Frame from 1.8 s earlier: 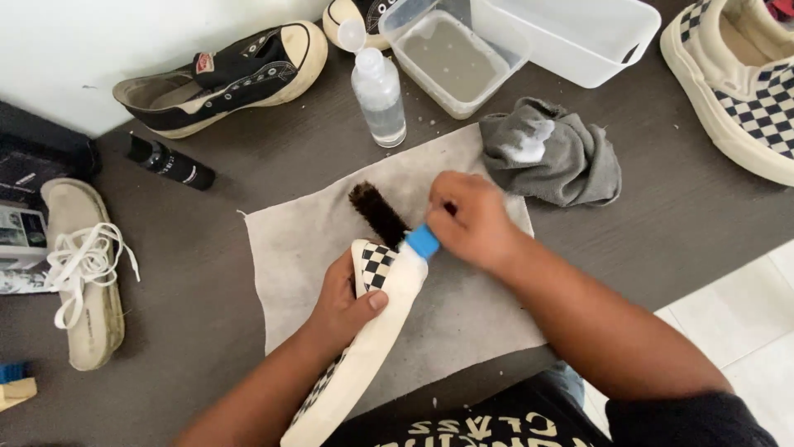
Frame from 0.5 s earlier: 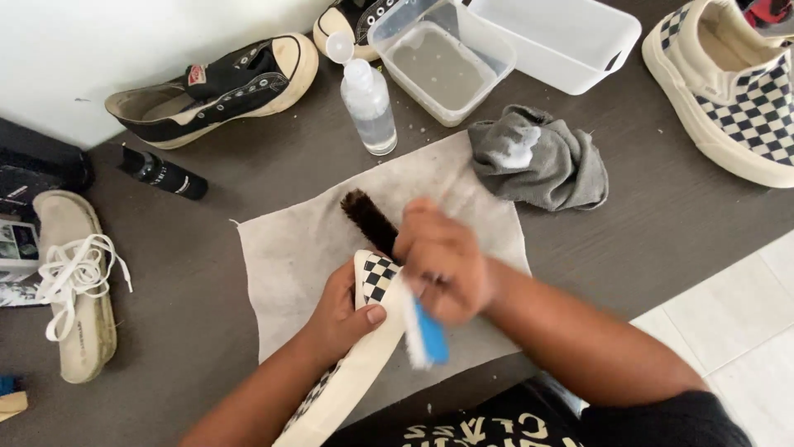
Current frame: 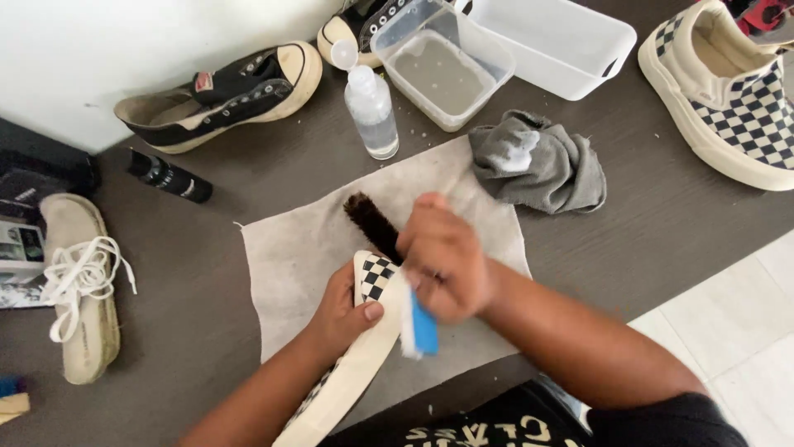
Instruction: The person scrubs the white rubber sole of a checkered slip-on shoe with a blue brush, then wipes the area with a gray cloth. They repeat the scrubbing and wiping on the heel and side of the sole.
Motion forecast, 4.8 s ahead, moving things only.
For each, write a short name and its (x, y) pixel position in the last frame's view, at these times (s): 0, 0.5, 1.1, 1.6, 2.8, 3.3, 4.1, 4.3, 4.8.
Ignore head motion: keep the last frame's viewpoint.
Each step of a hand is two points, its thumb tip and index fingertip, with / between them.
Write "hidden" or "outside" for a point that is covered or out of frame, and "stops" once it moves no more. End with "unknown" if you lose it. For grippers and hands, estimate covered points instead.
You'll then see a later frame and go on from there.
blue and red scrub brush: (418, 296) (431, 258) (419, 282) (432, 239) (420, 265) (427, 251) (430, 243) (426, 259) (424, 291)
right hand: (420, 264)/(422, 266) (422, 238)/(436, 248) (419, 245)/(438, 255) (423, 223)/(444, 235) (405, 240)/(421, 254) (422, 228)/(436, 244) (426, 225)/(435, 242) (421, 248)/(432, 262) (416, 250)/(432, 264)

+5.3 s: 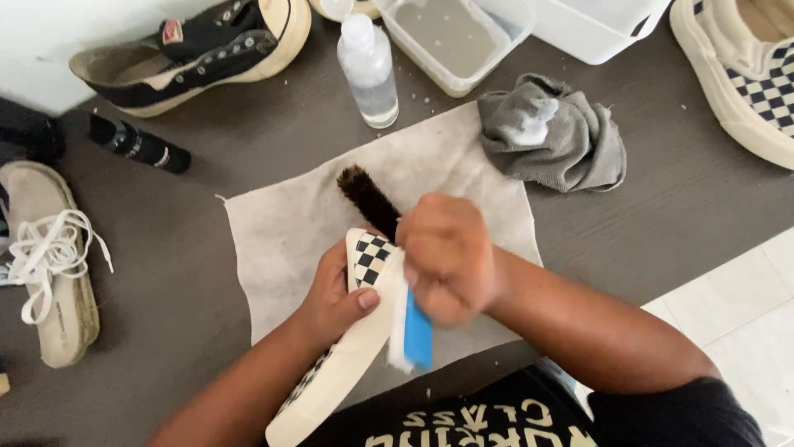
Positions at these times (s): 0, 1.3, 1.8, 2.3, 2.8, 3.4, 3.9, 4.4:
checkered slip-on shoe: (345, 335) (349, 339) (350, 342) (346, 340) (339, 333) (340, 332) (344, 336) (362, 358)
blue and red scrub brush: (416, 302) (435, 251) (441, 229) (428, 259) (455, 165) (440, 191) stops
gray cloth: (551, 135) (551, 135) (551, 135) (551, 135) (551, 135) (551, 135) (527, 130) (422, 222)
left hand: (378, 291)/(391, 251) (376, 290)/(389, 253) (375, 289)/(387, 254) (378, 289)/(390, 255) (359, 279)/(382, 247) (354, 281)/(382, 245) (359, 288)/(384, 253) (397, 345)/(387, 282)
right hand: (418, 257)/(428, 259) (432, 220)/(451, 234) (433, 211)/(449, 226) (424, 227)/(430, 241) (466, 174)/(466, 153) (469, 186)/(491, 176) (545, 163)/(549, 96) (457, 243)/(432, 175)

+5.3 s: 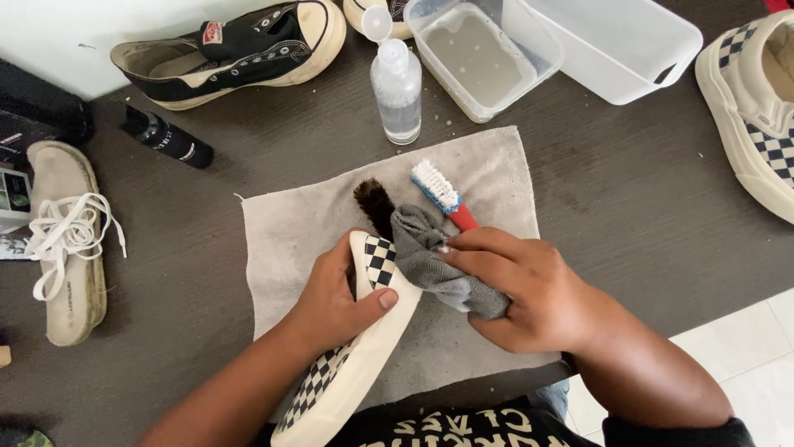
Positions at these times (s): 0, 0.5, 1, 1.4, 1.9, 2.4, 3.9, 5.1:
checkered slip-on shoe: (354, 338) (356, 342) (346, 353) (348, 351) (353, 345) (336, 347) (355, 401) (350, 373)
gray cloth: (444, 263) (496, 207) (437, 275) (427, 334) (574, 186) (561, 190) (531, 197) (526, 195)
left hand: (395, 286)/(382, 262) (380, 257)/(391, 266) (381, 253)/(395, 259) (371, 250)/(387, 255) (372, 251)/(383, 265) (344, 276)/(381, 267) (380, 405)/(396, 324) (378, 335)/(386, 289)
right hand: (473, 295)/(447, 258) (493, 294)/(458, 249) (481, 291)/(437, 245) (472, 343)/(419, 318) (595, 223)/(585, 185) (575, 225)/(597, 151) (544, 225)/(563, 162) (542, 218)/(557, 160)

